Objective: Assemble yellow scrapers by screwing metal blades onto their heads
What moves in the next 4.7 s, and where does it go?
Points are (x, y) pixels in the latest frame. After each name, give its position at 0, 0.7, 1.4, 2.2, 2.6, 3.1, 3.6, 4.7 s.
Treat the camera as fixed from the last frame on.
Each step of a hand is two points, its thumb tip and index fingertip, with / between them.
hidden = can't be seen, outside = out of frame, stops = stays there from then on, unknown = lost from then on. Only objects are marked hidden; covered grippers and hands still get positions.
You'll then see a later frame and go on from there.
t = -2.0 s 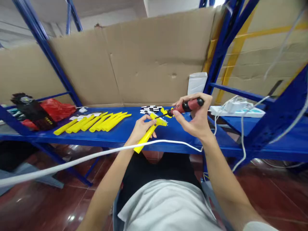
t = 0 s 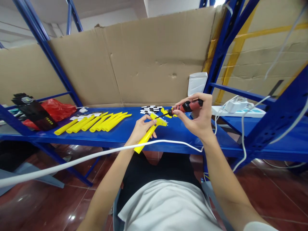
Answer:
right hand: (173, 115)/(187, 100) (171, 113)/(192, 100) (179, 112)/(190, 98) (175, 112)/(191, 97) (174, 114)/(190, 97) (173, 115)/(189, 100) (174, 117)/(187, 99) (171, 117)/(186, 99)

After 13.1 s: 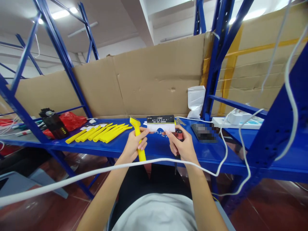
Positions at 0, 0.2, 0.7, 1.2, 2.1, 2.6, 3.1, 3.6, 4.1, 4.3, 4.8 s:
red and black screwdriver: (179, 137) (178, 137) (177, 142) (178, 145) (171, 155) (169, 156) (171, 155) (169, 156) (168, 164) (170, 164) (165, 159)
yellow scraper with blade: (139, 138) (138, 141) (140, 137) (147, 131) (119, 125) (136, 130) (147, 137) (148, 137) (148, 142) (148, 142) (150, 153)
black and white packaging card: (161, 123) (160, 124) (161, 124) (166, 126) (155, 139) (150, 143) (155, 140) (153, 138) (147, 135) (143, 132) (139, 132)
left hand: (151, 129)/(146, 133) (153, 131)/(148, 135) (154, 132)/(151, 138) (151, 134)/(151, 136) (119, 127)/(124, 124) (135, 131)/(140, 118) (148, 140)/(150, 133) (150, 135)/(149, 128) (139, 128)/(146, 123) (128, 135)/(142, 118) (140, 139)/(139, 121)
right hand: (166, 130)/(168, 130) (168, 130)/(173, 127) (172, 127)/(174, 129) (177, 125)/(169, 133) (160, 138)/(160, 140) (159, 136)/(162, 142) (159, 141)/(165, 145) (162, 138)/(154, 147) (150, 154)/(147, 138) (150, 155)/(149, 135) (151, 170)/(148, 140)

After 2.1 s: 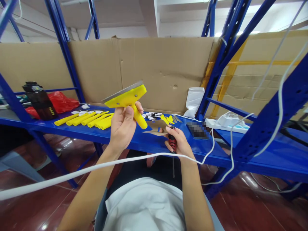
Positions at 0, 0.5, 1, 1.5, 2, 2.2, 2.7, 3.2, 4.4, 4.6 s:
red and black screwdriver: (172, 144) (170, 145) (172, 144) (171, 144) (168, 152) (169, 152) (166, 147) (163, 144) (158, 149) (157, 151)
yellow scraper with blade: (132, 106) (145, 115) (153, 124) (153, 125) (152, 130) (152, 130) (153, 140) (156, 134) (156, 135) (149, 130)
black and white packaging card: (158, 128) (152, 131) (160, 128) (158, 126) (154, 122) (151, 118) (145, 119) (154, 112) (159, 115) (153, 108)
left hand: (134, 107)/(136, 106) (147, 115)/(149, 105) (156, 126)/(156, 121) (156, 122)/(153, 116) (148, 113)/(152, 111) (140, 117)/(149, 106) (146, 125)/(145, 108) (153, 124)/(154, 118) (160, 124)/(164, 125) (152, 112)/(154, 120)
right hand: (164, 127)/(162, 130) (163, 126)/(164, 132) (162, 130)/(167, 135) (167, 127)/(156, 136) (153, 141)/(149, 127) (153, 142)/(150, 125) (152, 156)/(150, 128) (153, 142)/(151, 122) (148, 146)/(153, 123) (141, 148)/(152, 124)

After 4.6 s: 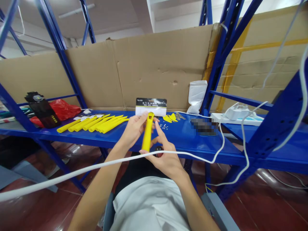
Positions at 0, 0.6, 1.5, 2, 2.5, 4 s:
red and black screwdriver: (159, 153) (187, 147) (192, 131) (188, 130) (177, 127) (197, 126)
yellow scraper with blade: (148, 130) (119, 127) hidden hidden hidden (62, 125)
black and white packaging card: (151, 107) (132, 118) hidden hidden hidden (76, 118)
yellow scraper handle: (115, 125) (115, 125) (115, 125) (115, 125) (115, 125) (121, 118)
left hand: (150, 110)/(153, 120) (135, 116)/(129, 125) unknown
right hand: (143, 150)/(152, 123) (189, 128)/(192, 137) (206, 124)/(206, 128) (199, 124)/(204, 130) (177, 131)/(185, 133) (194, 128)/(195, 129)

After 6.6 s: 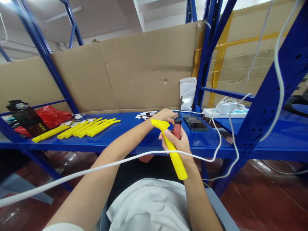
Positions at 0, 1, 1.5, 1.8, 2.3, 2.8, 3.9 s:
red and black screwdriver: (178, 125) (164, 119) (158, 123) (156, 124) (157, 126) (161, 127) (194, 121)
yellow scraper handle: (171, 146) (157, 135) (155, 140) (154, 142) (155, 143) (155, 146) (183, 135)
metal blade: hidden (128, 91) (144, 115) (141, 119) (141, 125) (144, 126) (177, 113)
left hand: (175, 117)/(174, 117) (122, 94)/(118, 95) (137, 121)/(133, 122) (137, 122)/(133, 124) (138, 128)/(136, 125) (139, 128)/(135, 128) (160, 119)/(163, 118)
right hand: (163, 129)/(167, 119) (148, 123)/(154, 124) (144, 126)/(150, 130) (143, 127)/(149, 132) (143, 127)/(148, 132) (146, 126)/(150, 132) (179, 113)/(180, 123)

